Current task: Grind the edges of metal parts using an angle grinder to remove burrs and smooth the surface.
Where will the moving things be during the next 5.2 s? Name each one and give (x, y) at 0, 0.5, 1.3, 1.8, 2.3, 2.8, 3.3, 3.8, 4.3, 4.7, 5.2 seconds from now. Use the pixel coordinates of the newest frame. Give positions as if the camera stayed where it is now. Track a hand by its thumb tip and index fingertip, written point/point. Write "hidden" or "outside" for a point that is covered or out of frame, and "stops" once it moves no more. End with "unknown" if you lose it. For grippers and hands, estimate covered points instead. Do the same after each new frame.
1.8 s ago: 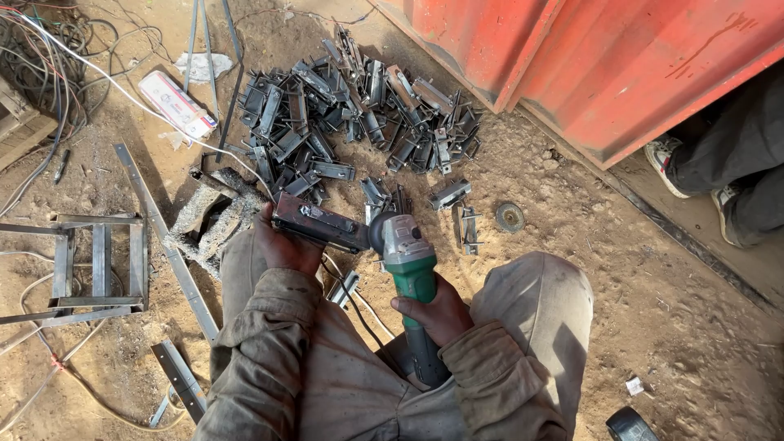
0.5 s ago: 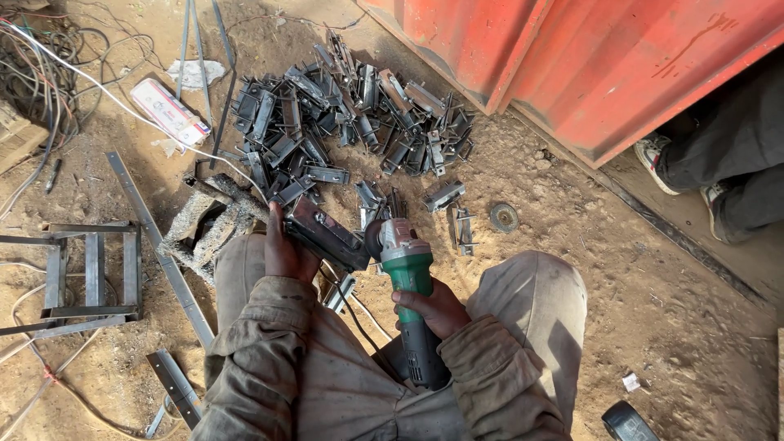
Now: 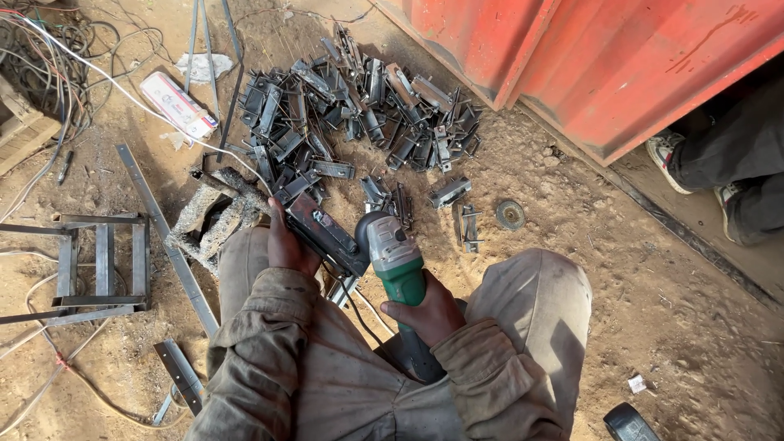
green angle grinder: (403, 282) (403, 284) (405, 285) (400, 285) (415, 280) (411, 220) (415, 224) (415, 214) (435, 207) stops
dark metal bracket with pins: (326, 235) (325, 230) (328, 229) (332, 231) (317, 224) (316, 185) (342, 158) (363, 178) (365, 186) (367, 188) (369, 193)
left hand: (270, 196)/(304, 206) (270, 200)/(303, 202) (283, 202)/(315, 195) (291, 205)/(314, 201) (258, 200)/(292, 191) (275, 146)/(293, 157) (311, 115)/(333, 133) (333, 130)/(369, 155) (345, 139)/(365, 156) (353, 134)/(369, 157) (360, 137)/(368, 165)
right hand: (378, 302)/(402, 281) (378, 302)/(400, 282) (382, 299)/(396, 286) (377, 301)/(392, 289) (391, 293)/(406, 281) (381, 233)/(400, 209) (388, 235)/(405, 222) (395, 227)/(407, 208) (415, 218)/(434, 195) (407, 221)/(430, 207) (410, 219)/(437, 205)

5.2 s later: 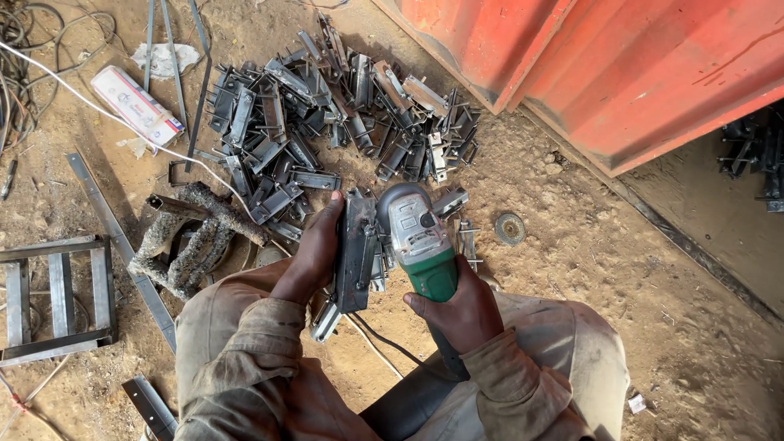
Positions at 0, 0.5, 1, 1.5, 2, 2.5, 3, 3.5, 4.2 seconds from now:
green angle grinder: (431, 277) (436, 279) (436, 281) (435, 280) (440, 276) (404, 299) stops
dark metal bracket with pins: (355, 254) (357, 268) (352, 272) (353, 272) (345, 226) (332, 205) (339, 213) stops
left hand: (343, 187)/(353, 217) (339, 199)/(358, 231) (332, 196)/(367, 236) (333, 196)/(366, 236) (312, 192)/(330, 194) (306, 201)/(312, 191) (324, 207)/(335, 207) (321, 204)/(333, 200) (301, 185)/(322, 193)
right hand: (406, 292)/(436, 266) (413, 302)/(443, 266) (416, 304)/(441, 267) (416, 306)/(441, 267) (412, 287)/(419, 279) (390, 314)/(387, 312) (393, 310)/(388, 307) (388, 314)/(387, 310) (382, 313)/(393, 293)

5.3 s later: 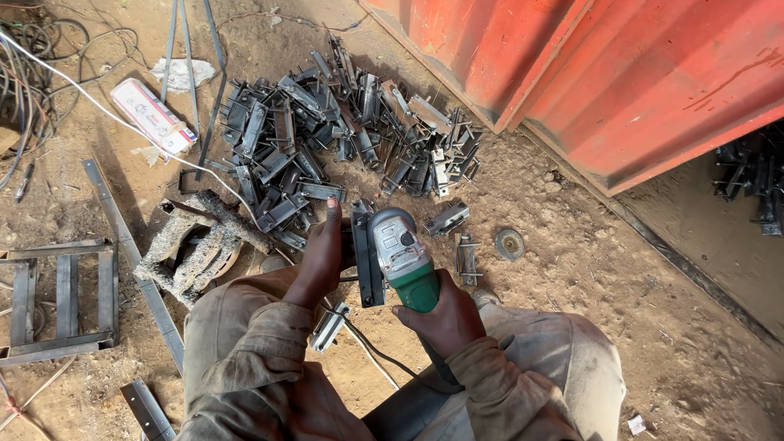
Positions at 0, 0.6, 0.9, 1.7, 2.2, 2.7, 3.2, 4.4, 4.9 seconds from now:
dark metal bracket with pins: (366, 257) (354, 237) (345, 217) (359, 214) (358, 214) (355, 216) (352, 218) stops
left hand: (331, 200)/(362, 234) (325, 196)/(342, 211) (312, 197)/(333, 204) (340, 207)/(353, 206) (335, 209)/(345, 209) (339, 206)/(350, 205) (335, 206)/(347, 206) (338, 214)/(350, 214) (333, 208)/(346, 207)
right hand: (395, 309)/(423, 288) (394, 311)/(412, 296) (388, 312)/(401, 297) (394, 304)/(402, 290) (392, 304)/(405, 291) (389, 306)/(402, 290) (388, 313)/(394, 286) (388, 309)/(403, 287) (392, 309)/(404, 290)

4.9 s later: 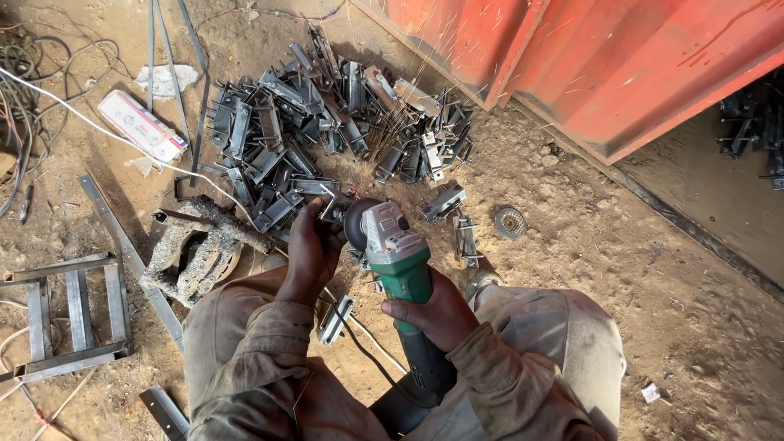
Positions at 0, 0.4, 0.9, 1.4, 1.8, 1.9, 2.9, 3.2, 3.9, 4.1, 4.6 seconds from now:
green angle grinder: (407, 283) (407, 283) (407, 282) (403, 283) (406, 281) (406, 280) (412, 278) (414, 275) (407, 277) (412, 278) (427, 269)
dark metal bracket with pins: (334, 213) (338, 209) (342, 204) (336, 207) (337, 208) (335, 209) (330, 201) (329, 202) (330, 207) (333, 207) (318, 203)
left hand: (319, 204)/(332, 202) (315, 204)/(329, 201) (311, 203)/(324, 198) (314, 203)/(328, 200) (313, 202)/(330, 200) (308, 200)/(327, 199) (281, 193)/(302, 191) (279, 193)/(299, 191) (295, 200)/(316, 197) (288, 199)/(308, 196) (259, 190)/(283, 186)
right hand: (381, 301)/(395, 281) (381, 302)/(396, 281) (379, 301)/(396, 278) (371, 302)/(390, 274) (375, 299)/(395, 274) (378, 299)/(399, 276) (385, 294)/(407, 275) (386, 292)/(411, 272) (377, 298)/(400, 271) (384, 299)/(405, 274) (399, 282)/(422, 268)

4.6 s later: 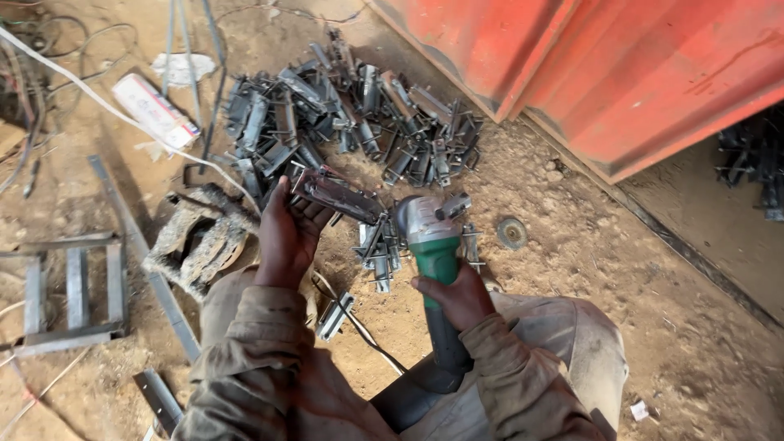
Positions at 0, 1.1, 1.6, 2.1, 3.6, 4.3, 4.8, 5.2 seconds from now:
green angle grinder: (437, 268) (418, 296) (418, 303) (420, 322) (427, 311) (411, 312) (420, 308) (431, 296)
dark metal bracket with pins: (339, 196) outside outside outside (307, 229) (328, 244) (356, 268) (362, 287)
left hand: (284, 179)/(307, 177) outside outside (250, 423)/(249, 417) (309, 221)/(317, 219) (328, 232)/(336, 235) (365, 243)/(367, 249) (381, 261)/(367, 273)
right hand: (411, 278)/(431, 267) (390, 319)/(414, 294) (388, 327)/(413, 299) (388, 348)/(411, 316) (403, 328)/(412, 311) (387, 336)/(410, 301) (394, 327)/(416, 298) (410, 316)/(434, 288)

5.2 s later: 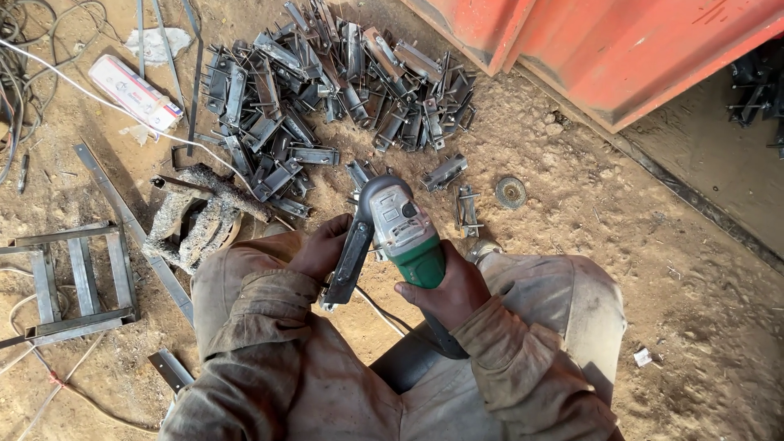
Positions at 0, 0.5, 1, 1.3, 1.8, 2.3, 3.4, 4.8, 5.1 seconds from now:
green angle grinder: (419, 261) (422, 260) (421, 262) (422, 261) (438, 255) (401, 280) (402, 285) stops
dark metal bracket with pins: (350, 257) (346, 264) (342, 266) (342, 265) (307, 207) (304, 210) (333, 194) (341, 207) (339, 207)
left hand: (368, 229)/(354, 242) (367, 239)/(353, 250) (365, 241)/(352, 251) (363, 237)/(351, 247) (253, 176)/(307, 167) (250, 179)/(294, 172) (284, 195)/(310, 180) (315, 206)/(321, 199) (314, 204)/(330, 192)
right hand: (397, 283)/(423, 253) (403, 286)/(431, 253) (404, 288)/(432, 252) (404, 284)/(432, 251) (405, 271)/(428, 249) (377, 305)/(398, 279) (380, 299)/(389, 288) stops

